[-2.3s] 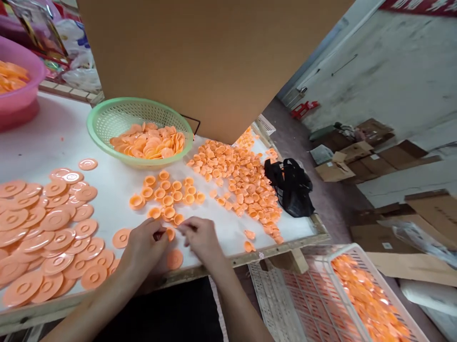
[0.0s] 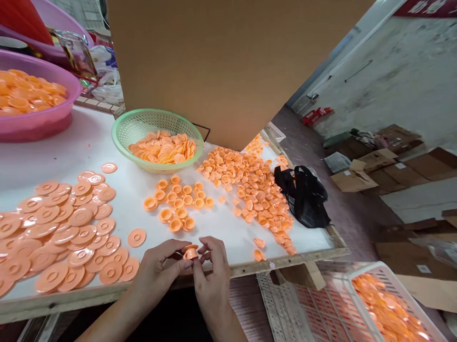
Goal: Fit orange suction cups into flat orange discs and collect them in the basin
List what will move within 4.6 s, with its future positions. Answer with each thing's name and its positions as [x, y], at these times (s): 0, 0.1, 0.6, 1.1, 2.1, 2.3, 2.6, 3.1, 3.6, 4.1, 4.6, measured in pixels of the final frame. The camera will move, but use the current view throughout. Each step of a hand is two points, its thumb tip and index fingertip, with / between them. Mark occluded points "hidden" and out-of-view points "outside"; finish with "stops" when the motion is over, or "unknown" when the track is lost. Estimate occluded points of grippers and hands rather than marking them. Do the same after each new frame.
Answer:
orange suction cup: [191, 255] [190, 254] [191, 265] [188, 246] hidden hidden hidden hidden hidden hidden hidden
flat orange disc: [189, 248] [189, 248] [191, 259] [187, 249] hidden hidden hidden hidden hidden hidden hidden
orange suction cup: hidden hidden hidden hidden [168, 244] [157, 240] [158, 243] [152, 248] [159, 260] hidden hidden
flat orange disc: [137, 237] [137, 237] [137, 237] [137, 237] [155, 242] [150, 234] [154, 238] [151, 241] [157, 254] hidden hidden
left hand: [191, 257]/[194, 248] [191, 259]/[194, 249] [190, 269]/[197, 264] [170, 241]/[170, 239] [152, 241]/[155, 241] [152, 233]/[151, 237] [148, 247]/[161, 234] [152, 251]/[156, 238] [157, 264]/[162, 254] [149, 203]/[158, 193] [161, 212]/[172, 195]
right hand: [199, 254]/[197, 243] [196, 254]/[192, 241] [195, 269]/[193, 259] [221, 224]/[218, 214] [174, 242]/[169, 241] [163, 236]/[161, 240] [165, 240]/[160, 244] [158, 250]/[152, 242] [165, 263]/[160, 255] [159, 241]/[181, 201] [165, 221]/[169, 201]

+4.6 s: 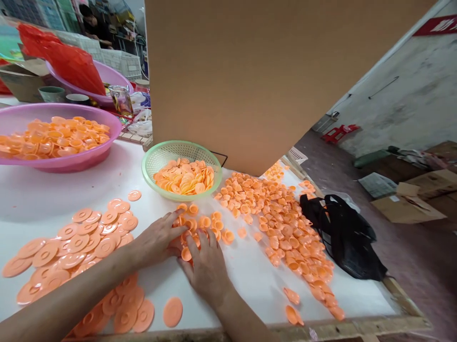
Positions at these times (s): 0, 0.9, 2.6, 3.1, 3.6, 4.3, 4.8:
large handful of assembled orange suction cups: [191, 239] [194, 252] hidden hidden hidden hidden hidden
small handful of assembled orange suction cups: [214, 222] [214, 222] [214, 222] [214, 222] [206, 232] [209, 241] [208, 234]
left hand: [178, 245]/[190, 228] [194, 260]/[194, 237] [20, 98]/[2, 99] [167, 238]/[176, 223] [199, 235]/[205, 216] [208, 245]/[210, 233] [201, 228]/[199, 229]
right hand: [182, 258]/[186, 235] [189, 266]/[194, 248] [76, 91]/[83, 91] [239, 217]/[243, 210] [208, 253]/[219, 221] [208, 248]/[216, 225] [221, 237]/[223, 231]

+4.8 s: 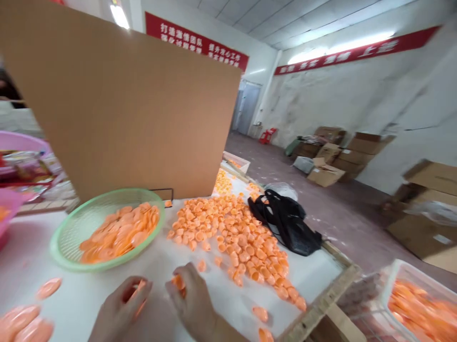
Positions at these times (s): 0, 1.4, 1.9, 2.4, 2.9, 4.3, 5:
pile of flat orange discs: [25, 325] [25, 325] outside outside outside outside outside
left hand: [148, 285]/[148, 287] outside outside outside/[68, 334] outside/[106, 333] [118, 317]/[134, 305] outside/[130, 323]

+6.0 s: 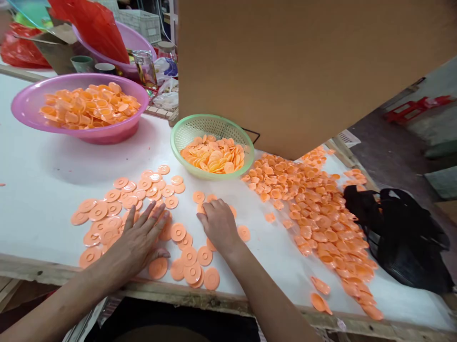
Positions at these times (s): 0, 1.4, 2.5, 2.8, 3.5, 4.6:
pile of flat orange discs: [139, 226] [137, 219] [133, 212] [128, 212] stops
flat orange disc: [211, 278] [211, 278] hidden hidden [192, 269] hidden
left hand: [169, 250]/[171, 215] [153, 235]/[160, 225] [143, 233]/[142, 236] [142, 235]/[142, 239] [138, 220]/[141, 215] [182, 271]/[193, 272]
right hand: [200, 212]/[202, 213] [183, 235]/[177, 228] [163, 243]/[164, 241] [174, 247]/[170, 256] [177, 265]/[177, 270] [216, 271]/[208, 262]

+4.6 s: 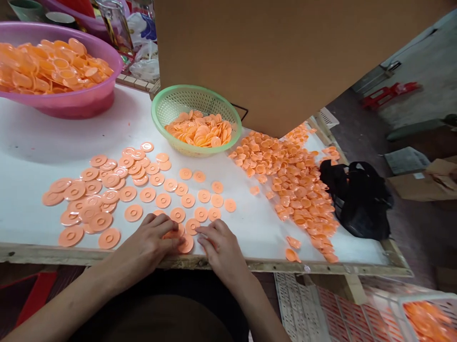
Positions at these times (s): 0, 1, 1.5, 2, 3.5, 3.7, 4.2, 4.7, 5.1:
flat orange disc: [186, 243] [186, 243] [184, 244] [232, 236] stops
orange suction cup: [255, 190] [255, 190] [255, 190] [255, 190] [260, 191] [257, 187] [231, 183] [229, 180] [228, 179]
left hand: [172, 240]/[182, 241] [177, 246]/[178, 244] [174, 237]/[179, 240] [184, 252]/[184, 248] [207, 183]/[215, 184] [218, 185]/[223, 189] [225, 186]/[224, 190] [224, 182]/[228, 182] [222, 183]/[224, 182]
right hand: [204, 238]/[197, 231] [219, 236]/[212, 234] [187, 241]/[185, 244] [233, 230]/[233, 229] [251, 193]/[252, 188] [254, 185]/[251, 184] [233, 184]/[233, 186] [232, 185]/[232, 186] [229, 184]/[228, 185]

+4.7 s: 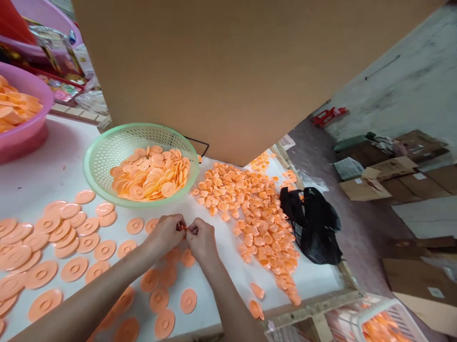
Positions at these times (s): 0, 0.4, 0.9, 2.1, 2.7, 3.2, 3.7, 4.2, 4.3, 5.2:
orange suction cup: [184, 229] [184, 227] [179, 236] hidden [200, 249] [197, 241] [195, 246] [203, 232] stops
flat orange disc: [181, 227] [180, 226] [178, 231] hidden [194, 246] [195, 241] [193, 247] [203, 235] stops
orange suction cup: hidden hidden hidden hidden hidden hidden hidden [220, 259] [216, 260] [192, 250]
left hand: [180, 231]/[186, 229] [179, 230]/[181, 229] [179, 239]/[181, 232] [165, 246]/[169, 253] [192, 250]/[196, 248] [191, 244]/[193, 248] [196, 240]/[196, 245] [175, 250]/[180, 252] [178, 250]/[183, 252] [185, 250]/[188, 251]
right hand: [190, 232]/[189, 234] [187, 231]/[186, 232] [223, 219]/[222, 215] [213, 237]/[212, 242] [208, 248]/[206, 249] [202, 246]/[199, 249] [214, 245]/[211, 246] [223, 263]/[221, 268] [218, 265]/[216, 269] [197, 252]/[196, 254]

